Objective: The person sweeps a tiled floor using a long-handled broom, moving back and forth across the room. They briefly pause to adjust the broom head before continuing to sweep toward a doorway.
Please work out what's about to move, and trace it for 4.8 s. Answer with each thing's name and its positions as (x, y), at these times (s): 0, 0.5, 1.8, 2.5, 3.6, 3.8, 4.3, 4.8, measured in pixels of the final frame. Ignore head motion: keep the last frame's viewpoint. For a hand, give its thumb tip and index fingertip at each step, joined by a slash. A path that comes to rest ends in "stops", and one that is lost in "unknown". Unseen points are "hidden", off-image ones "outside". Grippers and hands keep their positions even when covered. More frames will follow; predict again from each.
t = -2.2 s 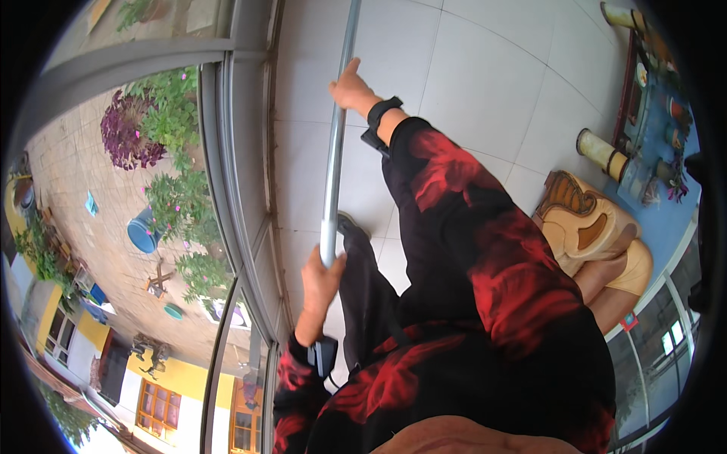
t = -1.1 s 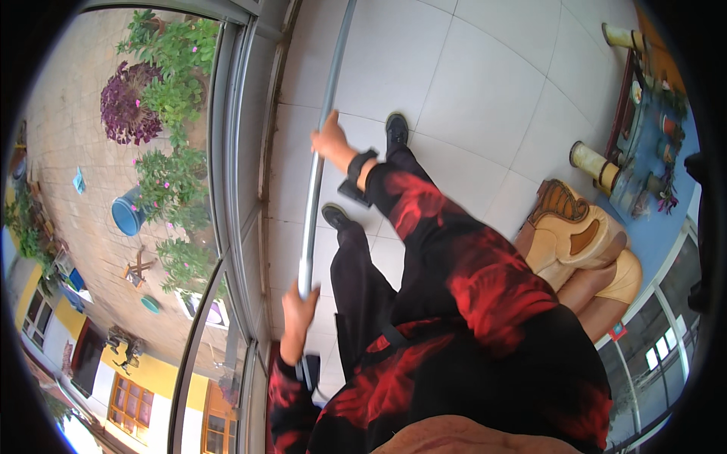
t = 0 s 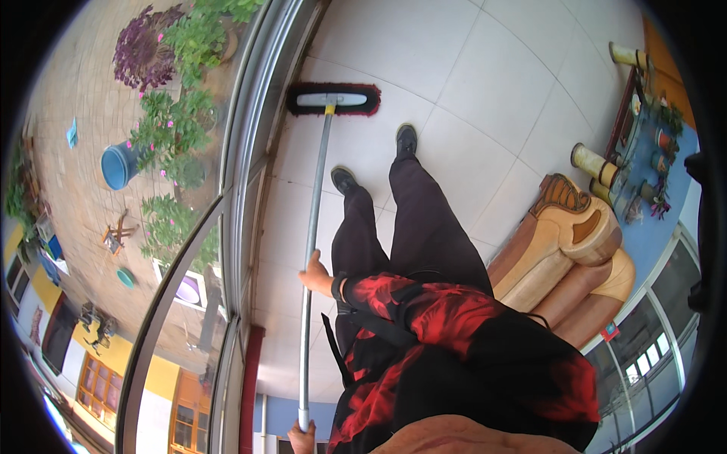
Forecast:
long-handled flat mop with silver pole: (312, 233) (381, 103) (365, 214) (439, 168) (497, 158) (512, 154) (444, 223) (424, 262)
left hand: (312, 423)/(304, 422) (371, 179)/(354, 172) (340, 378)/(331, 378) (412, 290)/(396, 284) (485, 218)/(473, 217) (505, 207)/(493, 206) (405, 380)/(395, 378) (394, 410)/(386, 411)
right hand: (301, 272)/(321, 248) (378, 75)/(405, 64) (353, 230)/(372, 209) (434, 142)/(429, 137) (490, 134)/(506, 127) (506, 130)/(519, 120) (429, 233)/(431, 227) (412, 282)/(421, 269)

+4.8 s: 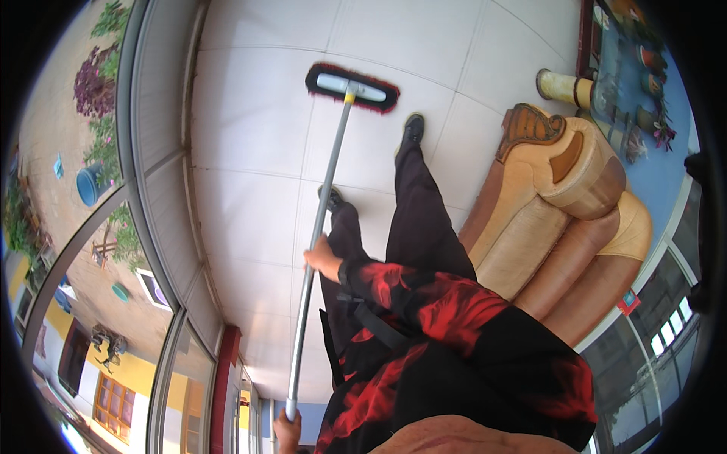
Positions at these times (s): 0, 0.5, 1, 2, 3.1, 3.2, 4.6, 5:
long-handled flat mop with silver pole: (318, 225) (434, 74) (385, 171) (486, 97) (456, 161) (478, 150) (472, 134) (405, 212)
left hand: (298, 411)/(290, 411) (424, 155)/(406, 154) (333, 329)/(318, 324) (474, 166)/(459, 162) (394, 326)/(383, 325) (422, 273)/(412, 271) (462, 196)/(446, 192) (360, 354)/(347, 350)
right hand: (305, 251)/(323, 235) (426, 49)/(452, 45) (379, 148)/(403, 135) (481, 71)/(490, 73) (441, 164)/(450, 158) (474, 127)/(479, 127) (468, 111)/(489, 105) (393, 204)/(411, 191)

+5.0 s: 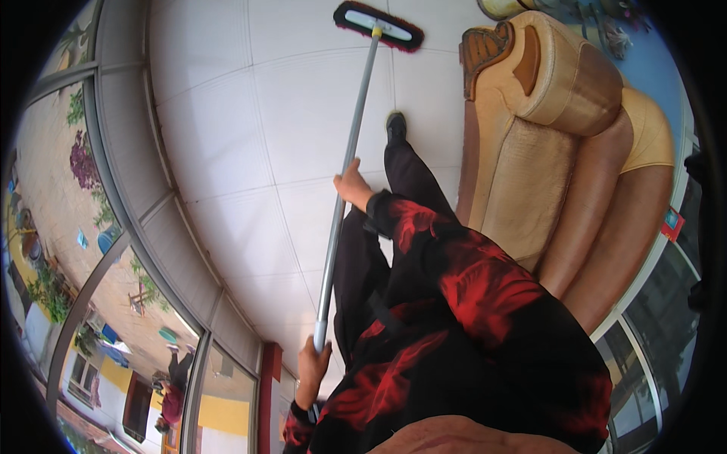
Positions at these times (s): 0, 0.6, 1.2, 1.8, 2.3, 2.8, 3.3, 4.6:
long-handled flat mop with silver pole: (344, 182) (357, 189) (379, 208) (368, 288) (329, 209) (287, 267) (263, 283) (216, 308)
left hand: (331, 343)/(318, 341) (347, 323)/(335, 323) (358, 321)/(345, 316) (332, 422)/(326, 421) (326, 275)/(314, 272) (286, 370)/(278, 365) (262, 396)/(257, 396) (239, 412)/(235, 410)
right hand: (337, 178)/(355, 159) (352, 168)/(364, 158) (378, 177)/(390, 161) (358, 299)/(366, 290) (329, 180)/(351, 161) (286, 258)/(304, 241) (261, 292)/(269, 282) (220, 321)/(227, 304)

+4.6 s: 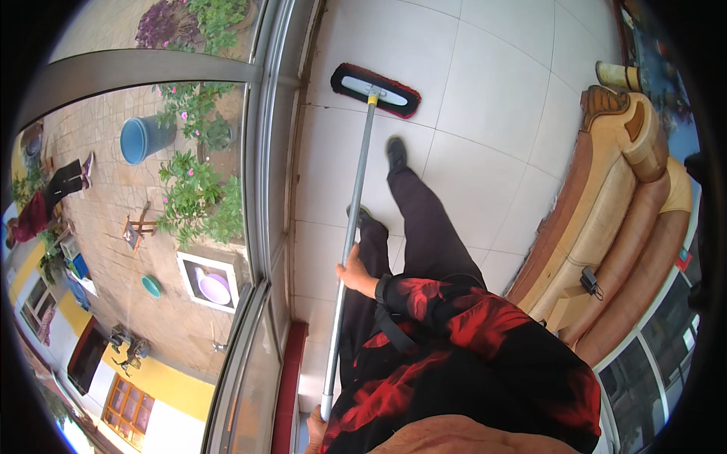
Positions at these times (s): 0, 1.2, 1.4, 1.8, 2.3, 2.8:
long-handled flat mop with silver pole: (350, 236) (327, 241) (331, 277) (331, 249) (345, 171) (336, 267)
left hand: (334, 408)/(324, 406) (331, 382)/(326, 382) (334, 422)/(328, 419) (334, 407)/(328, 408) (348, 246)/(340, 249) (341, 411)/(335, 412)
right hand: (338, 259)/(359, 236) (320, 229)/(336, 210) (323, 294)/(341, 273) (323, 269)/(341, 248) (339, 140)/(368, 116) (329, 283)/(345, 259)

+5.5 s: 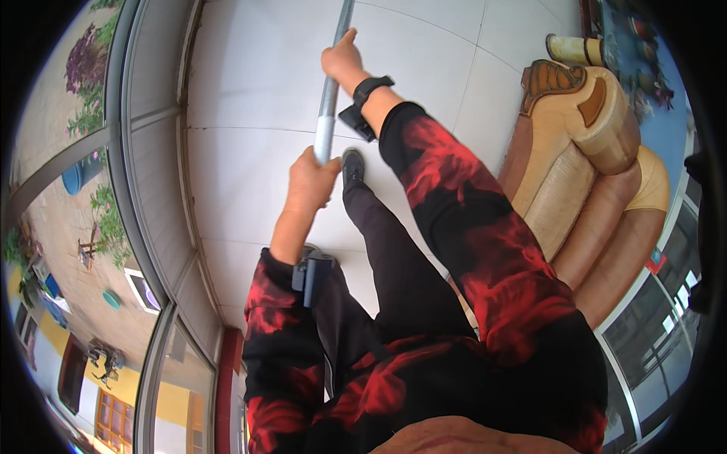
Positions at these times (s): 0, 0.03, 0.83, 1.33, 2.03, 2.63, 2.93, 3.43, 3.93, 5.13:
long-handled flat mop with silver pole: (331, 93) (338, 88) (321, 298) (331, 282) (386, 268) (358, 330) (387, 297) (459, 264) (403, 329) (380, 325)
left hand: (339, 160)/(327, 168) (343, 163)/(331, 170) (322, 434)/(315, 432) (323, 404)/(316, 402) (370, 364)/(360, 362) (339, 437)/(333, 436) (367, 379)/(359, 377) (433, 338)/(425, 335) (359, 410)/(352, 408) (363, 369)/(356, 365)
right hand: (325, 57)/(357, 35) (330, 57)/(362, 34) (312, 313)/(331, 291) (326, 267)/(338, 250) (382, 233)/(406, 212) (347, 346)/(363, 331) (385, 274)/(402, 257) (459, 229)/(480, 214) (401, 309)/(417, 297) (381, 299)/(404, 287)

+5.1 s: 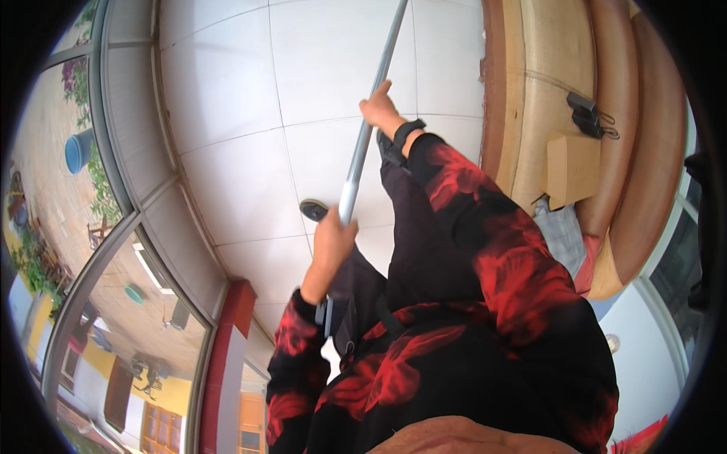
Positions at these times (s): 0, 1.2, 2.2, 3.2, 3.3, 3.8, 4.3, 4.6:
long-handled flat mop with silver pole: (366, 132) (250, 125) (218, 239) (210, 275) (215, 284) (163, 222) (182, 249) (210, 293)
left hand: (354, 223)/(342, 218) (233, 208)/(227, 205) (217, 367)/(214, 362) (235, 399)/(233, 396) (238, 405)/(236, 404) (179, 281)/(178, 277) (212, 340)/(214, 339) (252, 403)/(251, 401)
right hand: (363, 103)/(394, 83) (258, 94)/(283, 76) (220, 219)/(240, 198) (211, 293)/(221, 271) (217, 304)/(225, 282) (158, 199)/(170, 170) (182, 226)/(185, 210) (214, 307)/(218, 285)

